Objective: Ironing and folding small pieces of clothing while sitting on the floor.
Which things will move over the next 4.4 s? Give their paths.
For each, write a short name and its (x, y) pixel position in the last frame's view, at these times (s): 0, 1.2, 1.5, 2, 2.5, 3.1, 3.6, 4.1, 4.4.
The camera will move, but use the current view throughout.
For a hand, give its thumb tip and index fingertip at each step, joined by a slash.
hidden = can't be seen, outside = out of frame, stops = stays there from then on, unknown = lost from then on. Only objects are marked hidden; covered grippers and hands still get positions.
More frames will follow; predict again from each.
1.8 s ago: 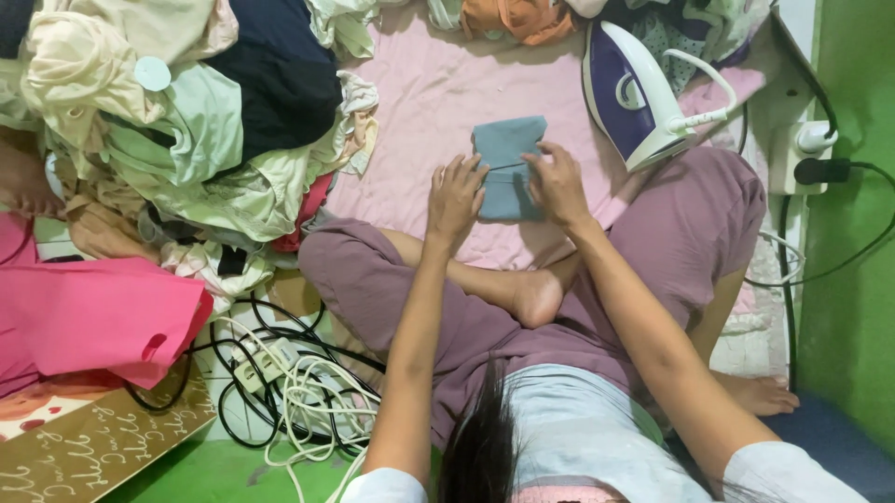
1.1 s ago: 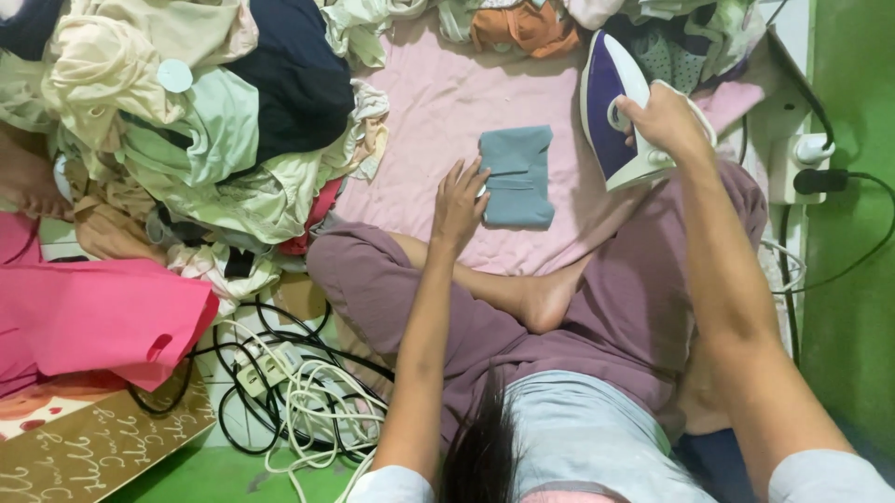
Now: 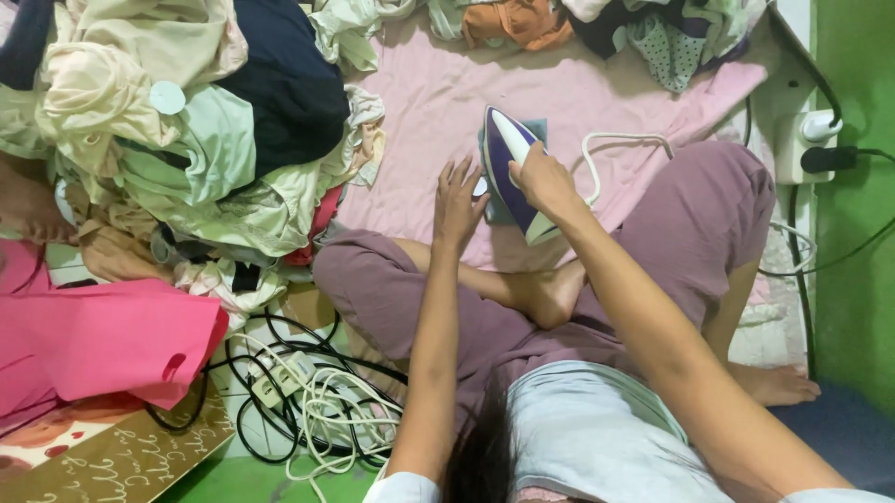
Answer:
purple and white iron: (520, 173) (528, 193) (528, 184) (543, 205) (502, 211) (536, 206) (500, 218) (521, 221) (534, 191)
left hand: (488, 197)/(481, 168) (484, 194)/(483, 164) (480, 194)/(483, 165) (395, 198)/(397, 174) (362, 195)/(360, 179) (404, 215)/(402, 209) stops
right hand: (515, 161)/(541, 149) (523, 191)/(546, 192) (524, 177)/(546, 176) (552, 228)/(553, 202) (512, 227)/(502, 206) (556, 221)/(543, 201) (506, 231)/(499, 215) (534, 235)/(523, 216) (554, 203)/(550, 180)

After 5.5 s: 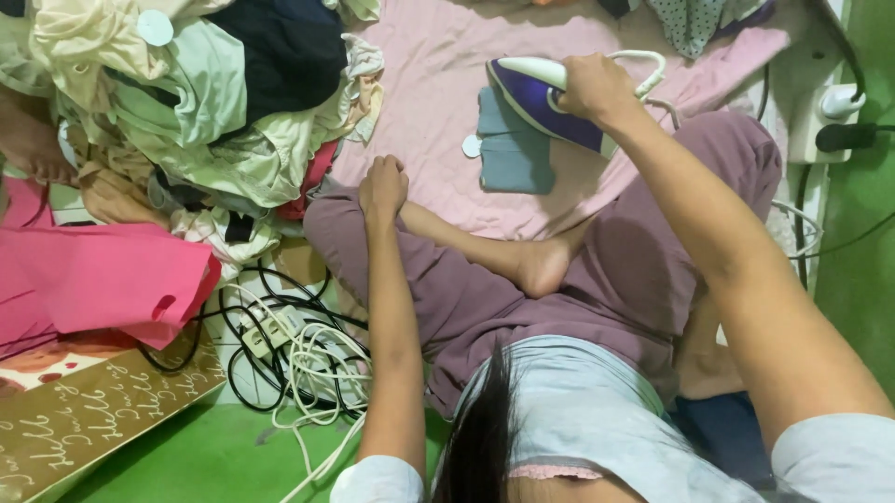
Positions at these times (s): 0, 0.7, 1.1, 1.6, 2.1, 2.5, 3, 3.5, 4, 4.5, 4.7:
blue-grey folded underwear: (513, 144) (522, 133) (535, 123) (540, 96) (542, 95) (576, 90) (519, 146) (553, 134) (528, 125) (516, 76) (516, 76)
purple and white iron: (552, 101) (640, 60) (643, 59) (643, 59) (643, 58) (642, 61) (640, 56) (641, 58) (628, 67) (532, 146) (523, 137)
left hand: (398, 174)/(400, 170) (491, 190)/(502, 181) (493, 170)/(502, 168) (492, 98)/(478, 110) (492, 105)/(484, 75) (513, 105)/(497, 105) (468, 156)/(458, 158) (510, 124)/(498, 134) (489, 125)/(479, 121) (497, 173)/(491, 142) (496, 168)/(489, 132)
right hand: (563, 95)/(570, 80) (650, 57)/(667, 48) (653, 55)/(666, 46) (657, 57)/(668, 47) (653, 55)/(666, 49) (655, 60)/(665, 51) (653, 55)/(667, 49) (647, 53)/(670, 44) (624, 84)/(650, 78) (527, 137)/(535, 104) (523, 140)/(535, 106)

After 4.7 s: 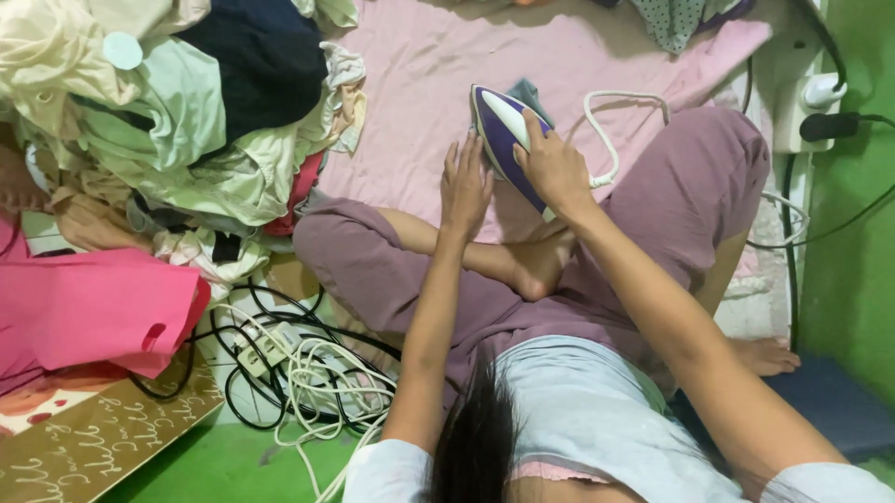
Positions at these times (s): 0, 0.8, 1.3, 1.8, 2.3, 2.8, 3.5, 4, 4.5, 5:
blue-grey folded underwear: (526, 95) (526, 95) (526, 95) (526, 95) (526, 95) (526, 95) (526, 95) (540, 108) (517, 111) (487, 115)
purple and white iron: (516, 144) (540, 141) (529, 103) (533, 119) (523, 155) (506, 114) (536, 98) (591, 81) stops
left hand: (490, 174)/(481, 139) (499, 173)/(481, 135) (497, 174)/(482, 136) (495, 179)/(481, 138) (494, 170)/(481, 135) (489, 168)/(479, 135) (489, 169)/(478, 135) (476, 145)/(464, 125) (472, 123)/(473, 122) (480, 171)/(492, 150)
right hand: (516, 147)/(526, 112) (540, 140)/(538, 99) (526, 84)/(529, 47) (532, 106)/(535, 71) (517, 158)/(518, 121) (495, 104)/(486, 66) (529, 78)/(527, 42) (589, 63)/(604, 24) stops

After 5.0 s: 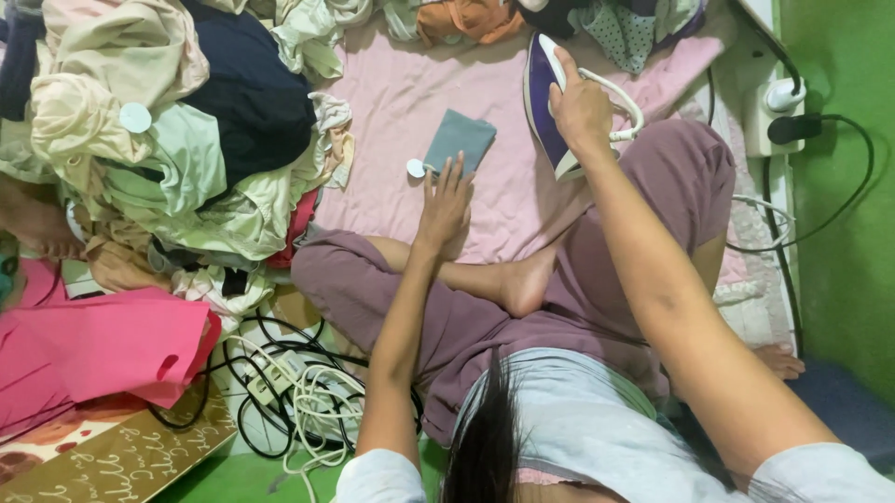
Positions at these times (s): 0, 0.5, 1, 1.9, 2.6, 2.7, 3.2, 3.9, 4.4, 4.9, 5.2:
blue-grey folded underwear: (460, 144) (432, 158) (432, 158) (432, 158) (432, 158) (432, 158) (432, 158) (432, 158) (432, 158) (456, 151) (456, 143)
purple and white iron: (559, 105) (545, 113) (451, 168) (443, 176) (463, 163) (460, 161) (458, 163) (457, 144) (448, 162) (527, 156) (533, 152)
left hand: (465, 195)/(473, 175) (465, 220)/(456, 184) (451, 220)/(436, 183) (450, 215)/(425, 172) (454, 208)/(431, 165) (455, 210)/(434, 167) (454, 209)/(435, 167) (453, 205)/(432, 167) (450, 207)/(432, 169) (442, 186)/(444, 180) (450, 160)/(444, 164)
right hand: (553, 85)/(564, 48) (557, 105)/(563, 66) (458, 167)/(443, 134) (455, 175)/(437, 142) (474, 159)/(467, 123) (473, 150)/(465, 115) (469, 147)/(463, 112) (465, 119)/(463, 85) (456, 149)/(451, 114) (535, 141)/(540, 104) (532, 140)/(537, 103)

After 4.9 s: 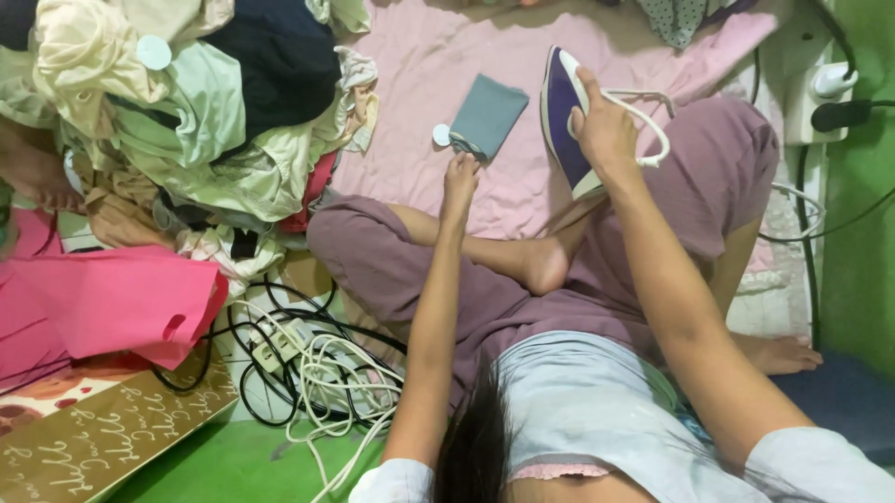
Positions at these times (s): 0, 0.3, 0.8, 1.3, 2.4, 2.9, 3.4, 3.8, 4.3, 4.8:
blue-grey folded underwear: (487, 117) (487, 110) (533, 119) (720, 38) (727, 42) stops
purple and white iron: (573, 122) (580, 117) (607, 99) (607, 99) (622, 38) (626, 39) (628, 52) stops
beige underwear: hidden hidden outside outside outside outside (523, 170) (513, 173) (489, 183) (496, 150)
left hand: (468, 156)/(468, 151) (479, 128)/(470, 133) (506, 132)/(497, 107) (515, 152)/(523, 146) outside (548, 115)/(548, 100) (585, 278)/(595, 249) (521, 195)/(504, 177) (469, 184)/(452, 136) (492, 152)/(450, 107)
right hand: (575, 110)/(584, 71) (572, 108)/(581, 68) (566, 141)/(601, 92) (727, 43)/(741, 23) (609, 59)/(614, 13) (632, 43)/(636, 0) (539, 162)/(539, 161) (518, 236)/(508, 220) (531, 221)/(528, 222) (558, 178)/(555, 161)

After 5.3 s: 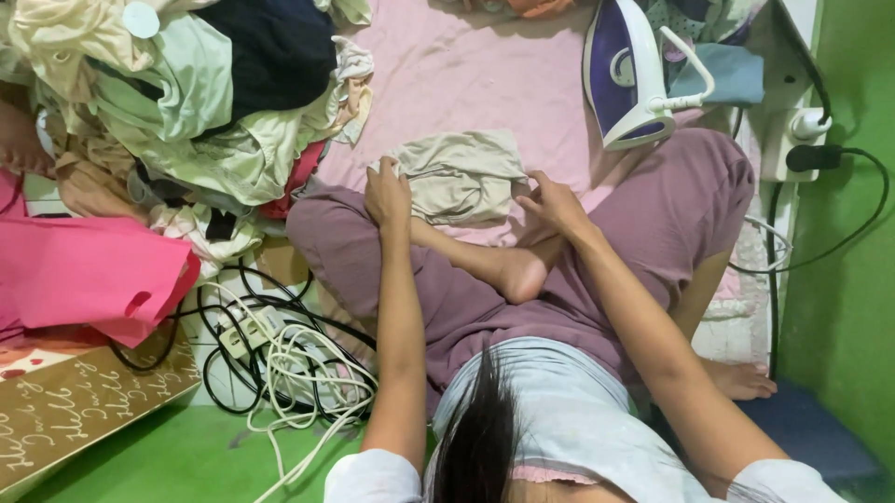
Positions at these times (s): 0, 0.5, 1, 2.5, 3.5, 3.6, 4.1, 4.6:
beige underwear: (456, 175) (485, 153) (506, 154) (476, 187) (515, 186) (497, 198) (481, 234) (472, 73)
left hand: (402, 177)/(395, 164) (380, 161)/(379, 141) (369, 164)/(395, 148) (570, 245)/(565, 229) (366, 203)/(363, 204) (345, 218)/(347, 222) (318, 207)/(325, 208) (307, 93)/(307, 80)
right hand: (518, 201)/(525, 177) (603, 135)/(597, 134) (633, 131)/(627, 109) (473, 184)/(451, 176) (663, 114)/(661, 99) (659, 154)/(657, 142) (648, 187)/(649, 177) (688, 45)/(695, 6)

